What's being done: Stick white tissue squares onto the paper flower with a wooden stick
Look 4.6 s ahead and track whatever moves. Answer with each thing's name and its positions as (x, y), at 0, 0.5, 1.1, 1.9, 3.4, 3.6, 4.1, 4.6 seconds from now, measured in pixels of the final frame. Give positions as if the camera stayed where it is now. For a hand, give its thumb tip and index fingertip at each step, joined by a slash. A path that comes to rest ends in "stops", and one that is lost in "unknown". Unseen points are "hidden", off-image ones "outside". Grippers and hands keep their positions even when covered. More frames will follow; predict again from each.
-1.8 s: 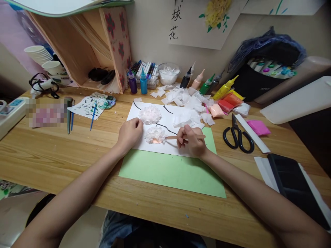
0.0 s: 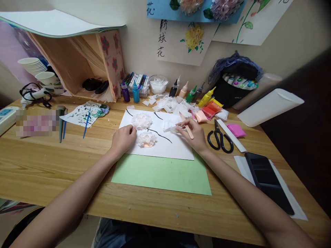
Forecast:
wooden craft stick: (186, 126) (172, 143) (176, 141) (179, 138) (175, 140) (172, 141) (162, 137) (173, 143)
white tissue square: (174, 130) (159, 148) (160, 148) (164, 146) (161, 148) (160, 147) (153, 139) (152, 141)
left hand: (135, 128)/(134, 136) (135, 128)/(134, 136) (158, 147)/(158, 149) (157, 146)/(158, 147) (154, 146)/(154, 138) (153, 143)/(154, 136) (152, 139)/(152, 133) (151, 139)/(151, 133)
right hand: (178, 129)/(182, 127) (165, 148)/(169, 146) (167, 147)/(174, 145) (169, 144)/(175, 141) (168, 146)/(173, 143) (165, 148)/(170, 146) (158, 143)/(158, 142) (175, 134)/(173, 151)

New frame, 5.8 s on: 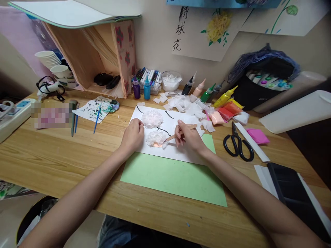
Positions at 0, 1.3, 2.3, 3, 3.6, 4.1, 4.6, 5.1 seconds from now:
wooden craft stick: (180, 134) (175, 126) (174, 124) (183, 149) (175, 135) (160, 126) (190, 119) (196, 121)
right hand: (178, 119)/(180, 138) (174, 114)/(176, 127) (171, 109)/(175, 127) (180, 145)/(180, 156) (170, 123)/(175, 142) (145, 128)/(165, 134) (180, 127)/(186, 123) (184, 123)/(192, 124)

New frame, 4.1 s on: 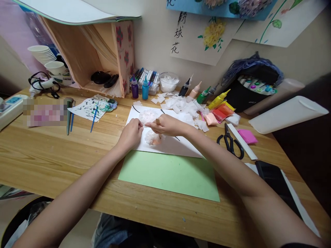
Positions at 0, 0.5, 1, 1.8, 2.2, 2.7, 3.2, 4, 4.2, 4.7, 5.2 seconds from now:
wooden craft stick: (158, 125) (187, 119) (192, 121) (170, 137) (172, 138) (185, 155) (179, 151) (179, 137) (182, 144) (179, 140) (181, 145)
white tissue square: hidden (176, 123) (176, 122) (162, 140) (162, 143) (162, 144) (163, 142) hidden hidden hidden hidden
left hand: (142, 128)/(142, 128) (141, 128)/(141, 128) (141, 127)/(142, 127) (160, 142)/(158, 138) (162, 142)/(159, 141) (160, 141)/(158, 143) (161, 138)/(158, 138) (140, 128)/(140, 125) stops
right hand: (144, 127)/(163, 134) (177, 127)/(182, 123) (181, 123)/(189, 125) (169, 143)/(169, 145) (169, 143)/(170, 146) (188, 153)/(184, 163) (180, 149)/(177, 159) (184, 123)/(181, 142) (184, 134)/(181, 152) (181, 126)/(181, 144) (183, 137)/(180, 154)

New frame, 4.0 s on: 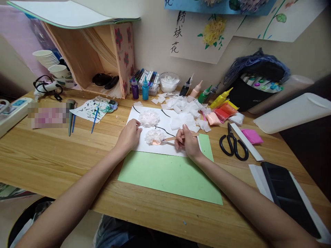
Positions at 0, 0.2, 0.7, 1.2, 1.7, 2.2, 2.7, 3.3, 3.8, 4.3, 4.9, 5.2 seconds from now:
wooden craft stick: (179, 137) (182, 145) (179, 140) (181, 146) (180, 142) (183, 141) (181, 142) (181, 142) (172, 125) (200, 123) (187, 124) (192, 122)
right hand: (184, 123)/(181, 142) (184, 134)/(181, 153) (181, 126)/(181, 145) (183, 137)/(181, 155) (181, 130)/(181, 149) (185, 129)/(183, 149) (183, 130)/(182, 150) (182, 132)/(180, 150) (168, 111)/(171, 128) (197, 116)/(193, 126) (181, 126)/(182, 127) (184, 125)/(188, 125)

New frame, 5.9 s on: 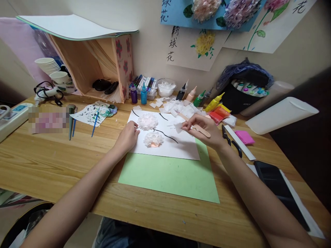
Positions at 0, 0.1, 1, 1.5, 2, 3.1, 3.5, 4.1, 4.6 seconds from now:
wooden craft stick: (195, 126) (188, 129) (172, 144) (183, 149) (178, 151) (179, 149) (177, 149) (179, 147) (178, 146)
white tissue square: (178, 127) (175, 132) (163, 146) (160, 143) (161, 145) hidden hidden hidden hidden
left hand: (138, 131)/(138, 127) (137, 131)/(138, 128) (162, 148)/(159, 147) (159, 146)/(157, 148) (161, 147)/(158, 147) (141, 130)/(139, 135) stops
right hand: (185, 129)/(188, 129) (184, 132)/(185, 133) (171, 148)/(168, 150) (188, 143)/(178, 156) (180, 145)/(175, 157) (179, 140)/(175, 155) (179, 143)/(174, 156) (180, 135)/(177, 153) (180, 136)/(176, 153)

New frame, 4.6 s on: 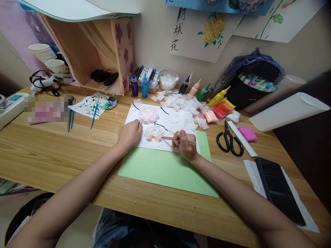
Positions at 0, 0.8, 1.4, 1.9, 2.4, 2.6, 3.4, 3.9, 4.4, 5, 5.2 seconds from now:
wooden craft stick: (179, 141) (181, 138) (178, 140) (194, 121) (183, 125) (182, 131) (174, 148) (167, 150) (165, 139) (169, 143) (166, 146)
white tissue square: hidden hidden hidden hidden (173, 130) (170, 134) (157, 142) (155, 142) hidden hidden hidden
left hand: (141, 123)/(139, 128) (141, 123)/(139, 129) (141, 124)/(139, 129) (141, 123)/(139, 129) (140, 123)/(139, 129) (141, 122)/(140, 129) (152, 140)/(150, 142) (151, 137)/(148, 141) (141, 130)/(139, 132) stops
right hand: (182, 130)/(177, 147) (186, 125)/(179, 143) (179, 130)/(176, 147) (191, 117)/(187, 126) (177, 128)/(178, 129) (175, 135)/(177, 135) (174, 153)/(166, 154) (166, 150)/(162, 155) (164, 131)/(164, 145) (164, 136)/(169, 150) (157, 143)/(166, 152)

